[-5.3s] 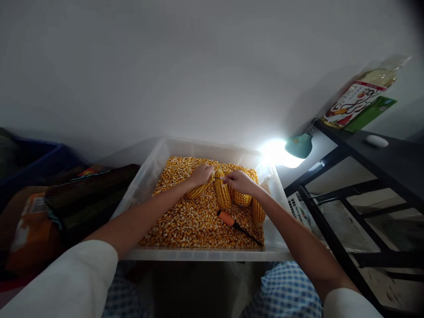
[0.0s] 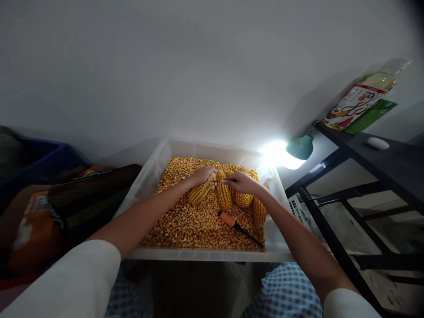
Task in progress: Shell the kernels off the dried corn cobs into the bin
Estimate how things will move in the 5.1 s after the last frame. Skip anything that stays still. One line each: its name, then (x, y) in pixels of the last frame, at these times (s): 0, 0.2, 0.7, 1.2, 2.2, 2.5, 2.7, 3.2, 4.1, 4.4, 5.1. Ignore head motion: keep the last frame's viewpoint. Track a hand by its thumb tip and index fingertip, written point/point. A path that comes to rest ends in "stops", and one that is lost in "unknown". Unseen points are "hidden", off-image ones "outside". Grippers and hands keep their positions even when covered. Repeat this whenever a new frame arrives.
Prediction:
thin metal pick tool: (223, 180) (223, 181) (221, 185) (222, 180) (220, 185) (222, 177) (222, 179) (216, 185) stops
left hand: (215, 170)/(216, 178) (215, 173)/(215, 180) (218, 181)/(217, 185) (215, 171)/(215, 178) (211, 167)/(213, 175) (211, 158)/(213, 170) (213, 160)/(214, 174) (213, 162)/(211, 175) (214, 164)/(213, 175) (216, 166)/(215, 175) (210, 164)/(211, 172)
right hand: (224, 183)/(228, 188) (224, 183)/(230, 189) (223, 188)/(225, 192) (224, 182)/(228, 187) (220, 187)/(221, 190) (223, 179)/(229, 186) (222, 181)/(227, 187) (217, 187)/(220, 189) (217, 194)/(216, 193) (217, 195)/(216, 195) (220, 192)/(217, 191)

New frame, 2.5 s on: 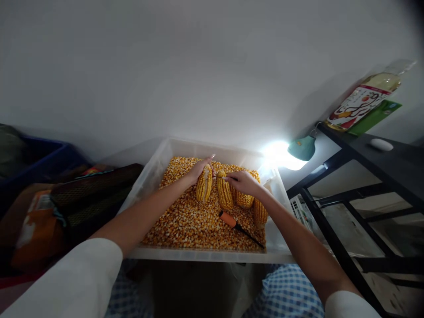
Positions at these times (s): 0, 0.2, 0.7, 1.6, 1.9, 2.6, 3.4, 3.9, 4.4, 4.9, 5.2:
thin metal pick tool: (223, 178) (223, 179) (217, 186) (215, 187) (214, 188) (215, 185) (215, 185) (214, 185) (214, 186) (212, 188) (215, 190)
left hand: (212, 158)/(214, 170) (214, 160)/(216, 174) (215, 162)/(213, 175) (215, 164)/(215, 175) (217, 166)/(216, 175) (212, 164)/(212, 172) (212, 164)/(213, 172) (212, 164)/(212, 173) (214, 165)/(213, 173) (214, 166)/(214, 175) (219, 168)/(217, 178)
right hand: (225, 179)/(231, 186) (224, 181)/(228, 187) (218, 187)/(222, 189) (219, 194)/(217, 193) (219, 196)/(218, 195) (221, 192)/(219, 191) (221, 192)/(219, 189) (221, 192)/(218, 189) (221, 194)/(218, 191) (220, 197)/(218, 196) (220, 197)/(217, 194)

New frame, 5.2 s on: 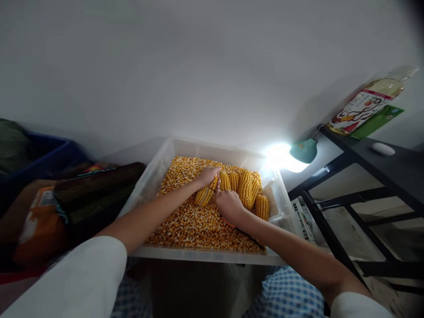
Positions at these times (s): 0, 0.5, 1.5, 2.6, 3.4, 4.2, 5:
left hand: (222, 168)/(220, 178) (229, 176)/(222, 184) (215, 163)/(215, 172) (223, 169)/(221, 179) (212, 163)/(213, 170) (211, 163)/(213, 169) (224, 169)/(222, 180)
right hand: (223, 198)/(220, 194) (222, 195)/(225, 196) (221, 191)/(224, 192) (221, 192)/(224, 194) (218, 190)/(222, 193) (218, 191)/(221, 194) (222, 192)/(225, 194)

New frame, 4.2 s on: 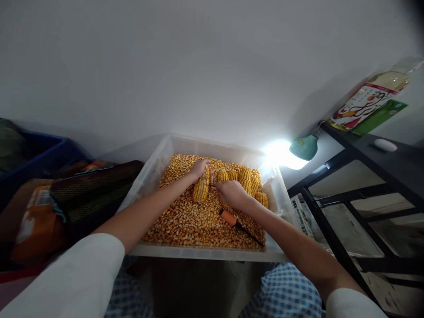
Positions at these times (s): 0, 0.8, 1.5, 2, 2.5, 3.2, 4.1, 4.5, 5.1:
partly shelled dried corn cob: (202, 185) (206, 190) (203, 186) (202, 186) (205, 189) (207, 193) (203, 186) stops
thin metal pick tool: (214, 185) (220, 188) (216, 187) (215, 187) (216, 191) (218, 193) (218, 185) (213, 188) (217, 182)
left hand: (209, 161)/(211, 167) (222, 167)/(220, 178) (211, 161)/(213, 170) (211, 161)/(212, 169) (218, 165)/(218, 175) (227, 171)/(222, 182) (213, 161)/(213, 171) stops

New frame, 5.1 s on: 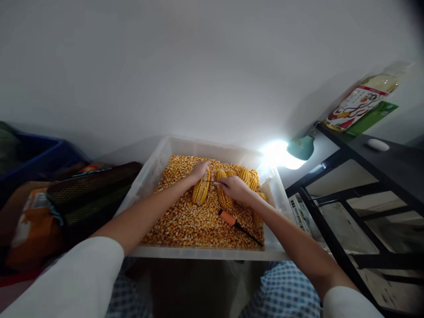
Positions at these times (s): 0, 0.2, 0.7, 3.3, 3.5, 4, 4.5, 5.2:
thin metal pick tool: (216, 183) (215, 178) (219, 175) (212, 189) (211, 189) (211, 189) (209, 190) (214, 191)
right hand: (218, 183)/(221, 186) (217, 182)/(219, 185) (221, 177)/(222, 184) (213, 193)/(218, 195) stops

